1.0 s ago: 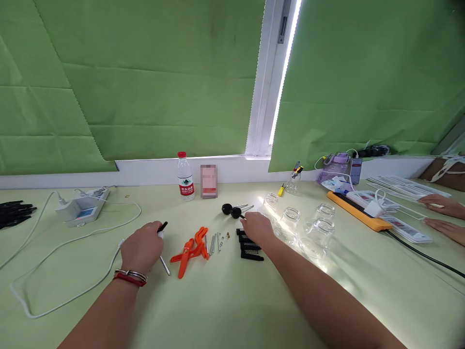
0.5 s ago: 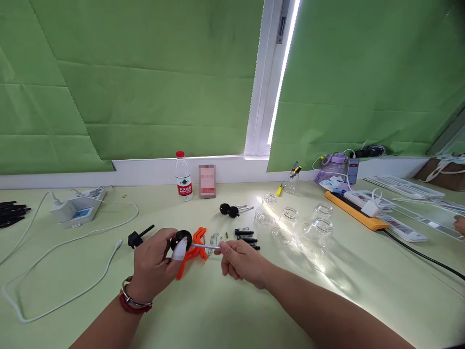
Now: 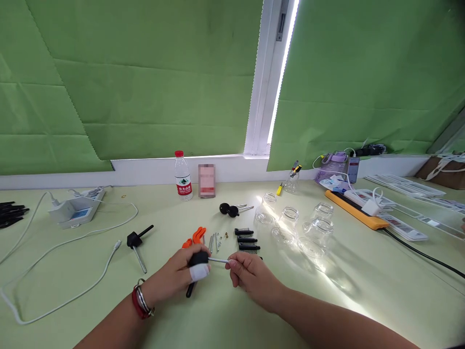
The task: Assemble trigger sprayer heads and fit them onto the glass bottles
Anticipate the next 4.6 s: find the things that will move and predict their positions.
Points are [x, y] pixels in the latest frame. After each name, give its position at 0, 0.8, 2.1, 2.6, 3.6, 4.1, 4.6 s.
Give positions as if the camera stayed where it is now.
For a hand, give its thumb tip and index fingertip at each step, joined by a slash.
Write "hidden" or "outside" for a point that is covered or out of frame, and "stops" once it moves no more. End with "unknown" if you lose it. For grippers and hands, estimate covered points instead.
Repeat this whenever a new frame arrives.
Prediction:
black sprayer head with metal tube: [200, 260] [205, 275] [201, 258] stops
small brass nozzle tip: [226, 235] [226, 235] [226, 234] [239, 252] [241, 248] hidden hidden
left hand: [208, 261]/[209, 256] [213, 289]/[213, 279] [210, 269]/[212, 259] [208, 271]/[206, 262] stops
right hand: [229, 260]/[228, 275] [238, 238]/[236, 222] [228, 233]/[226, 237] [240, 249]/[240, 248] [242, 247]/[242, 252] [242, 247]/[245, 256] [240, 243]/[242, 253]

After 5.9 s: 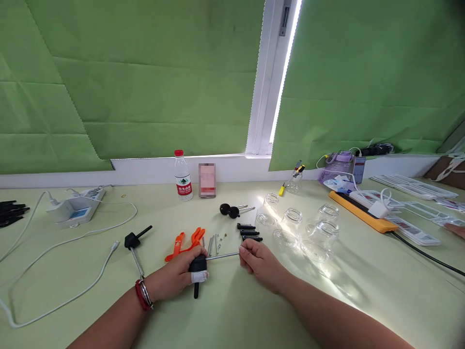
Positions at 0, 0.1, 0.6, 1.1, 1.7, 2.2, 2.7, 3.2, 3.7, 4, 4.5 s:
black sprayer head with metal tube: [198, 264] [198, 264] [199, 264] [199, 265] [200, 264] [194, 257] [241, 207] stops
black sprayer head with metal tube: [132, 240] [132, 240] [132, 240] [132, 240] [132, 240] [132, 240] [132, 240] [132, 240] [135, 235] [134, 226] [162, 247]
left hand: [208, 273]/[207, 265] [208, 273]/[208, 265] [208, 273]/[208, 265] [208, 275]/[208, 265] [209, 273]/[210, 262] [206, 256]/[205, 249] [150, 222]/[143, 217] [152, 235]/[141, 224] [149, 234]/[148, 225] [157, 220]/[152, 221] [186, 237]/[178, 223]
right hand: [239, 246]/[244, 259] [240, 245]/[245, 260] [239, 245]/[245, 261] [238, 249]/[245, 265] [240, 244]/[245, 265] [203, 283]/[211, 287] [248, 217]/[250, 226] [248, 221]/[248, 220] [247, 221]/[249, 222] [246, 218]/[249, 221] [206, 264]/[211, 273]

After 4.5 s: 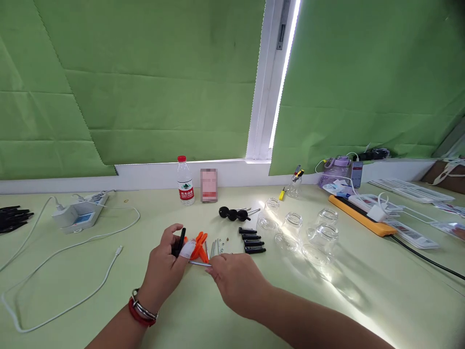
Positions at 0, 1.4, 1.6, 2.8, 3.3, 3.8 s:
black sprayer head with metal tube: [177, 247] [194, 253] [204, 252] [207, 255] stops
small brass nozzle tip: [227, 239] [240, 247] [244, 249] [243, 253] hidden hidden
left hand: [190, 241]/[182, 226] [208, 260]/[206, 250] [214, 262]/[211, 252] [216, 262]/[212, 267] stops
right hand: [210, 267]/[215, 277] [241, 247]/[238, 246] [245, 250]/[242, 248] [243, 247]/[245, 261] [243, 245]/[246, 261] [243, 244]/[246, 262]

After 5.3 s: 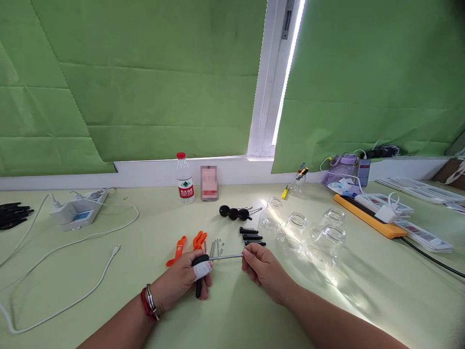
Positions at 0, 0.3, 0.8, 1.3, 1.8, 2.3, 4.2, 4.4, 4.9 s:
black sprayer head with metal tube: [201, 262] [201, 262] [202, 265] [202, 266] [200, 256] [202, 214] [213, 213] stops
small brass nozzle tip: hidden hidden hidden hidden [235, 228] [223, 195] hidden hidden hidden
left hand: [214, 262]/[211, 269] [213, 262]/[211, 270] [215, 267]/[212, 269] [215, 272]/[213, 272] [208, 254]/[212, 262] [184, 238]/[177, 228] [137, 233]/[107, 225] [139, 233]/[113, 227] [149, 232]/[124, 226]
right hand: [243, 249]/[246, 265] [243, 250]/[246, 267] [242, 252]/[248, 273] [242, 251]/[249, 272] [213, 289]/[216, 287] [209, 230]/[213, 235] [290, 222]/[292, 212] stops

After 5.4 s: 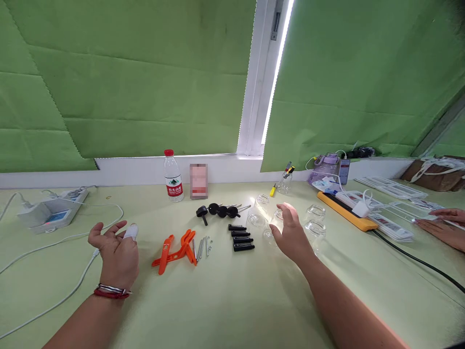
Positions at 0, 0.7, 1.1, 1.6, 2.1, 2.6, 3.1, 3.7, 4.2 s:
orange trigger lever: [165, 253] [165, 253] [165, 253] [165, 253] [164, 258] [162, 254] [162, 241] [164, 252] [160, 254]
black plastic plunger: [244, 248] [244, 248] [244, 248] [244, 248] [244, 248] [244, 248] [241, 248] [237, 256] [210, 277]
left hand: [139, 232]/[111, 225] [147, 234]/[116, 222] [151, 234]/[123, 221] [162, 239]/[143, 220] [170, 243]/[155, 221] [169, 244]/[158, 221] [166, 244]/[160, 222] [176, 244]/[176, 231] [208, 285]/[215, 282]
right hand: [274, 224]/[276, 207] [273, 226]/[275, 207] [273, 226]/[275, 207] [274, 226]/[275, 206] [274, 225]/[282, 202] [257, 241]/[247, 231] [250, 241]/[245, 241] [245, 258]/[238, 258] [225, 274]/[220, 269]

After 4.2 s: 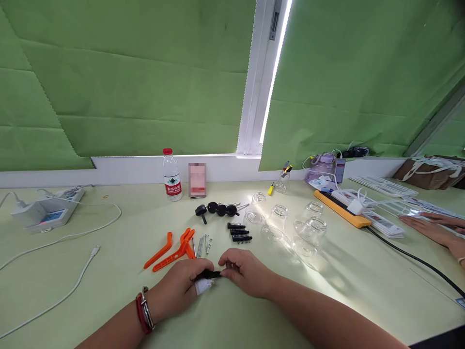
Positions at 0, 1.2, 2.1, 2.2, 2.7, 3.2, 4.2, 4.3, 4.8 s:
small metal coil spring: [244, 242] hidden [240, 254] [240, 254] [240, 254] [239, 254] [238, 248] hidden hidden
left hand: [209, 282]/[215, 279] [211, 280]/[210, 278] [213, 290]/[213, 282] [213, 290]/[214, 285] [213, 290]/[213, 287] stops
right hand: [225, 271]/[220, 267] [236, 261]/[219, 253] [242, 258]/[235, 259] [242, 259]/[234, 259] [242, 259]/[234, 260] [241, 259]/[234, 259] [244, 250]/[234, 249] [240, 260]/[231, 262] [233, 266]/[230, 274]

